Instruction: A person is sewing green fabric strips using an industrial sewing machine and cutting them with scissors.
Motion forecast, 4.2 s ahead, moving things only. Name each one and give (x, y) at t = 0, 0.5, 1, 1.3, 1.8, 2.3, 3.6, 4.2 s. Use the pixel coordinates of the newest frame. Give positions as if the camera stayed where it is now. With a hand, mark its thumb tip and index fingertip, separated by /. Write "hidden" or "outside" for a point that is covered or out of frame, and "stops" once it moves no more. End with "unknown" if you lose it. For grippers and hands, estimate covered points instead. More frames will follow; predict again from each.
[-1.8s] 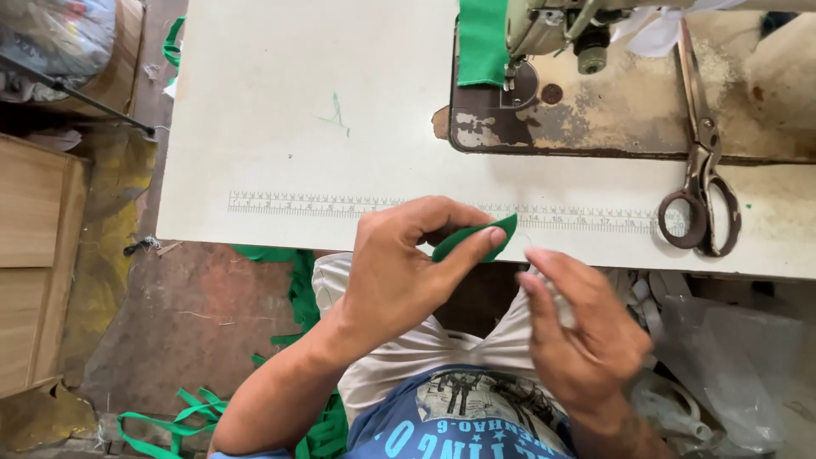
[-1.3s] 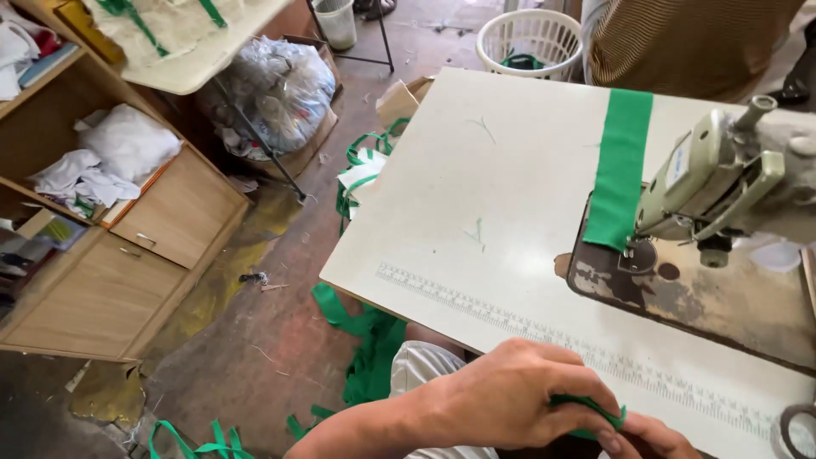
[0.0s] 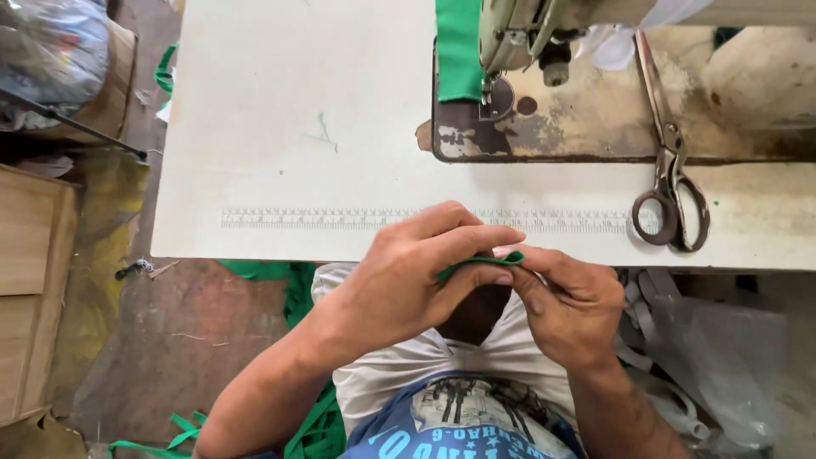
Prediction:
green fabric strip: (479, 264) (484, 222) (482, 232) (477, 219) (475, 220) (453, 217) (472, 173) (469, 177)
left hand: (502, 270)/(516, 231) (537, 219)/(529, 206) (554, 162)/(555, 155) (555, 115)/(555, 111) (549, 119)/(549, 120) (493, 143)/(494, 139) (479, 130)/(484, 109) (476, 144)/(485, 112)
right hand: (508, 271)/(510, 254) (514, 242)/(533, 216) (510, 220)/(523, 191) (508, 211)/(560, 170) (523, 260)/(519, 248) (474, 200)/(470, 206) (494, 152)/(485, 148) (495, 155)/(481, 146)

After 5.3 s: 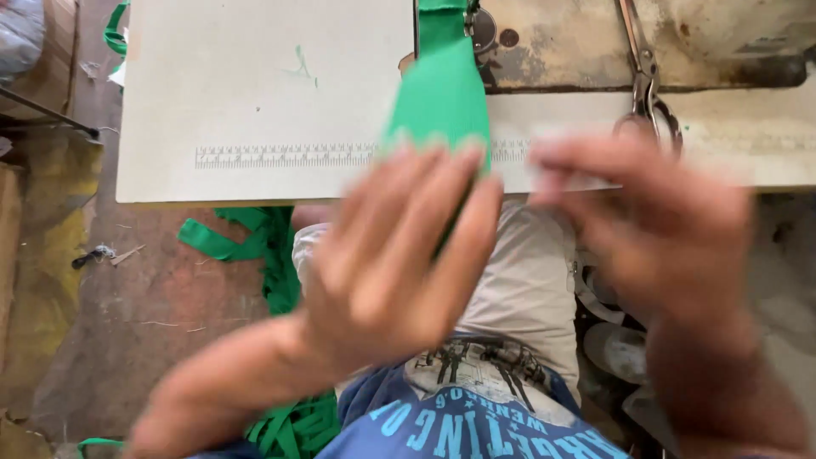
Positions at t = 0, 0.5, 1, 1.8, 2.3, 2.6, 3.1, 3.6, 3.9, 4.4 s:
green fabric strip: (440, 108) (403, 166) (423, 177) (454, 160) (462, 141) (459, 137) (468, 146) (456, 128) (454, 93) (452, 68)
left hand: (492, 196)/(491, 172) (522, 90)/(499, 33) (449, 178)/(446, 135) (478, 96)/(497, 91) (445, 88)/(489, 80) (432, 72)/(489, 53) (468, 138)/(480, 98) (461, 151)/(477, 106) (460, 115)/(467, 64) (461, 47)/outside

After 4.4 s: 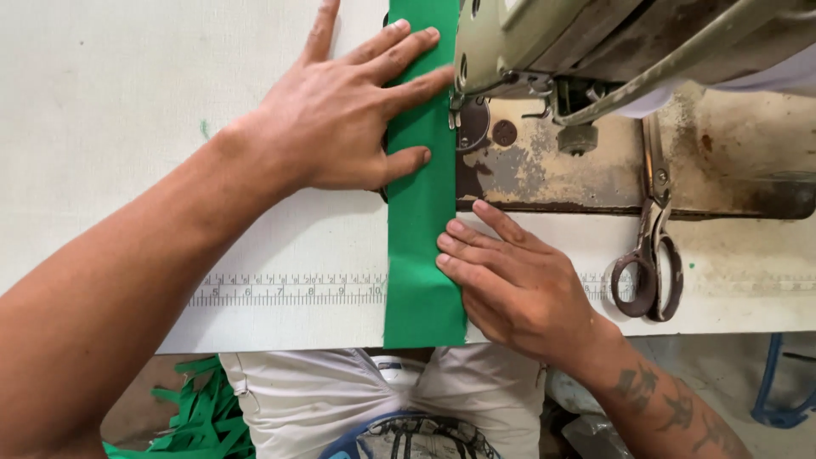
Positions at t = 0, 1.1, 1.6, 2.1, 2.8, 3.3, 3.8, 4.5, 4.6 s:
green fabric strip: (422, 191) (415, 324) (400, 415) outside (427, 267) (425, 213) (422, 179) (420, 201) (426, 236)
left hand: (436, 157)/(455, 64) outside unknown
right hand: (456, 284)/(441, 263) outside unknown

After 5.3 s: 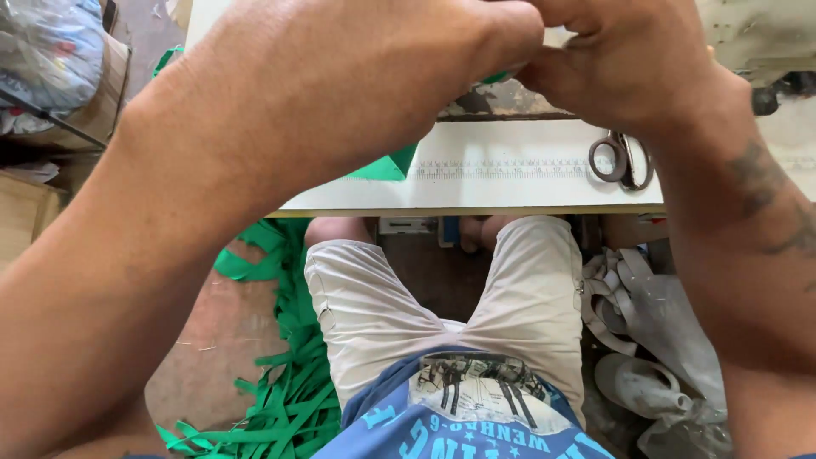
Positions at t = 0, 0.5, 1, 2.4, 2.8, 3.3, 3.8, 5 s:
green fabric strip: (386, 166) (452, 177) (453, 153) (437, 102) (434, 158) outside (462, 110) (448, 103)
left hand: (492, 117)/(513, 78) (459, 304)/(470, 270) (463, 214)/(484, 172) (464, 167)/(475, 130) (484, 291)/(478, 263) (497, 108)/(519, 87) (475, 184)/(486, 157) (466, 154)/(479, 111)
right hand: (514, 42)/(504, 32) (472, 272)/(470, 237) (484, 264)/(469, 249) (466, 260)/(476, 236) (481, 332)/(482, 332) (508, 101)/(498, 63) unknown

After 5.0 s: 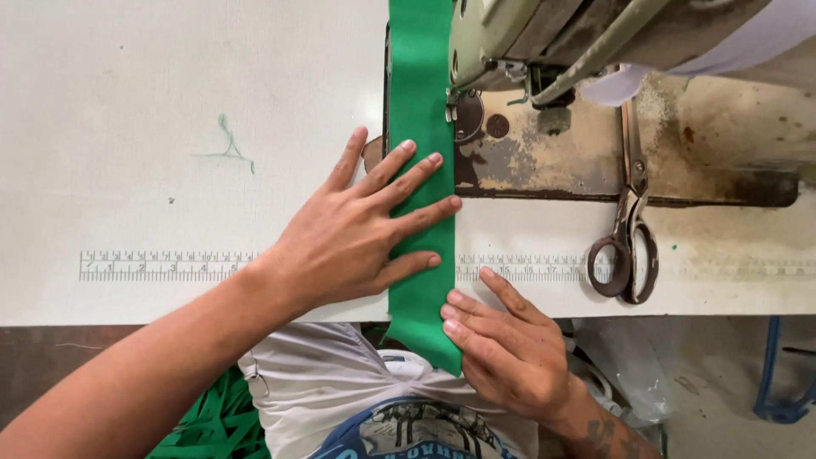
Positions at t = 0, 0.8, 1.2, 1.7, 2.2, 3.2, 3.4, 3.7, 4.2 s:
green fabric strip: (422, 191) (410, 163) (422, 249) (334, 284) (564, 338) (423, 228) (419, 208) (417, 174) (420, 170)
left hand: (442, 268)/(464, 200) (438, 290)/(454, 233) outside outside outside (433, 288)/(463, 228) (429, 252)/(459, 190) (426, 202)/(456, 146) (443, 387)/(480, 241)
right hand: (461, 343)/(445, 321) (473, 392)/(458, 374) (451, 424)/(452, 426) (572, 362)/(595, 321) (570, 312)/(619, 316) (456, 370)/(443, 346) (452, 326)/(437, 304) (449, 277)/(433, 255) (466, 279)/(454, 256)

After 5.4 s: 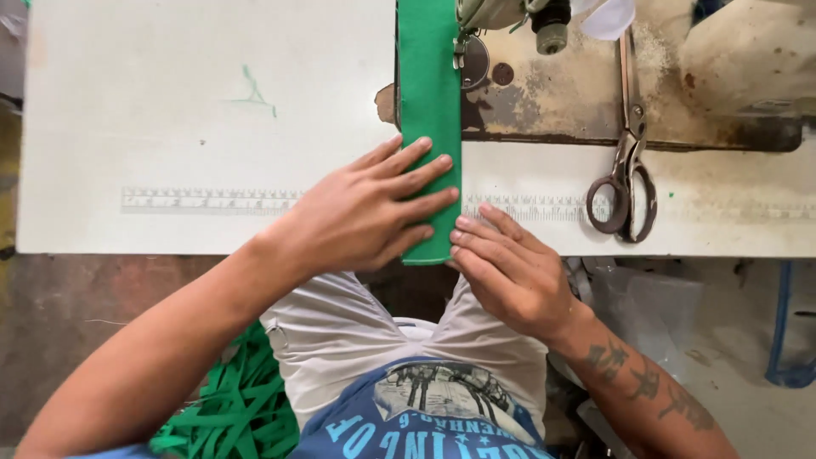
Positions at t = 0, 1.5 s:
green fabric strip: (430, 128) (427, 1)
left hand: (436, 238)/(463, 193) (428, 48)/(464, 2)
right hand: (450, 264)/(451, 253) (449, 142)/(470, 76)

